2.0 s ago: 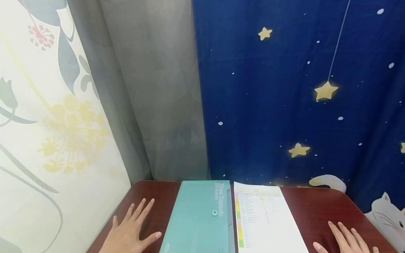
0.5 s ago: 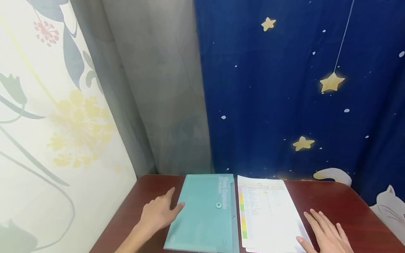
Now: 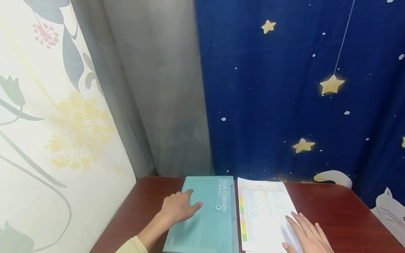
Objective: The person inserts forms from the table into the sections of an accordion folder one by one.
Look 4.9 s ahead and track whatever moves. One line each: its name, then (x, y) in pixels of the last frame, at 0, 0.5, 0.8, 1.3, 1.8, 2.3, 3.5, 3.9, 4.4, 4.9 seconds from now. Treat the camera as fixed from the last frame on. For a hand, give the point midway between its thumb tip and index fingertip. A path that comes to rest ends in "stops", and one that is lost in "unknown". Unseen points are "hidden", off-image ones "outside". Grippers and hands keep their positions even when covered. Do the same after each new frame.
left hand: (193, 199) (203, 193) (211, 194) (218, 193) (224, 191) (225, 194) (217, 184) (207, 176) (198, 174) (191, 171)
right hand: (280, 233) (262, 229) (255, 226) (241, 214) (233, 211) (231, 214) (230, 215) (231, 215) stops

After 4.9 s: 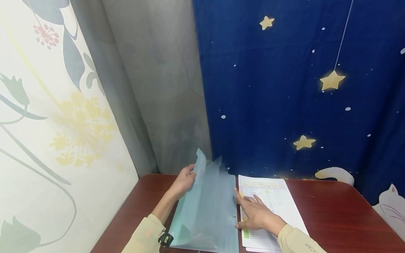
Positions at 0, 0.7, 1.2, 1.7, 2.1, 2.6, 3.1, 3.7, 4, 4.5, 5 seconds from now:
printed form with colored margin: (269, 209) (269, 209) (269, 209) (269, 209) (269, 209) (274, 214) (280, 212) (274, 193) (267, 188) (245, 187) (229, 187)
left hand: (192, 169) (192, 165) (193, 165) (193, 165) (193, 166) (194, 166) (194, 165) (196, 164) (197, 164) stops
right hand: (232, 209) (230, 216) (240, 208) (292, 214) (293, 221) (294, 224) (299, 212) (299, 203) (292, 197) (268, 189) (251, 191)

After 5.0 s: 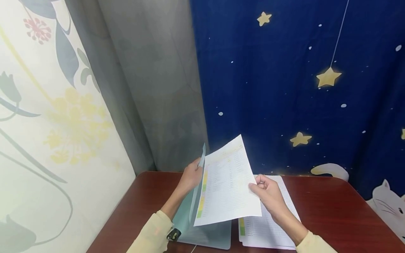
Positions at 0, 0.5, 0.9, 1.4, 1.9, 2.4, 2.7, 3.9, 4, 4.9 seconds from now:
printed form with colored margin: (226, 184) (215, 188) (209, 190) (205, 192) (203, 193) stops
right hand: (248, 187) (234, 191) (224, 191) (215, 192) (210, 193) (207, 195) (206, 197) (220, 199) (224, 200) (273, 204)

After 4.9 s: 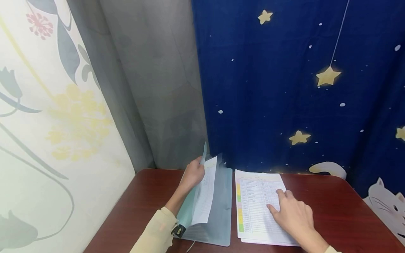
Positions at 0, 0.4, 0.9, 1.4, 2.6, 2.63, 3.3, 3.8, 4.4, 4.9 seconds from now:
printed form with colored margin: (266, 204) (266, 204) (266, 204) (268, 204) (274, 206) (274, 206) (266, 192) (256, 189) (244, 187) (233, 187)
right hand: (272, 202) (284, 202) (285, 210) (287, 212) (292, 204) (292, 204) (288, 196) (277, 193) (263, 190) (252, 190)

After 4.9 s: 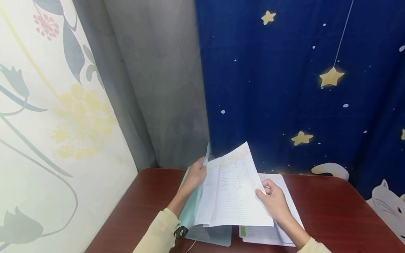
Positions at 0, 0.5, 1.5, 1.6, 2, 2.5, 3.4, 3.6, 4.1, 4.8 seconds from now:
printed form with colored margin: (235, 188) (231, 186) (220, 190) (218, 190) (216, 192) (214, 193) (212, 195) (212, 195) (213, 195) (215, 196)
right hand: (253, 190) (250, 187) (231, 190) (229, 191) (223, 195) (217, 196) (215, 200) (216, 202) (215, 198) (232, 199)

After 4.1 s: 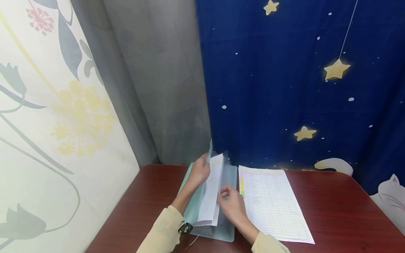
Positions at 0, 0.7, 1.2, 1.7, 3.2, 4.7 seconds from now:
printed form with colored margin: (270, 201) (270, 201) (270, 201) (270, 201) (273, 201) (272, 193)
right hand: (216, 195) (233, 196) (252, 202) (277, 202) (292, 216) (289, 202)

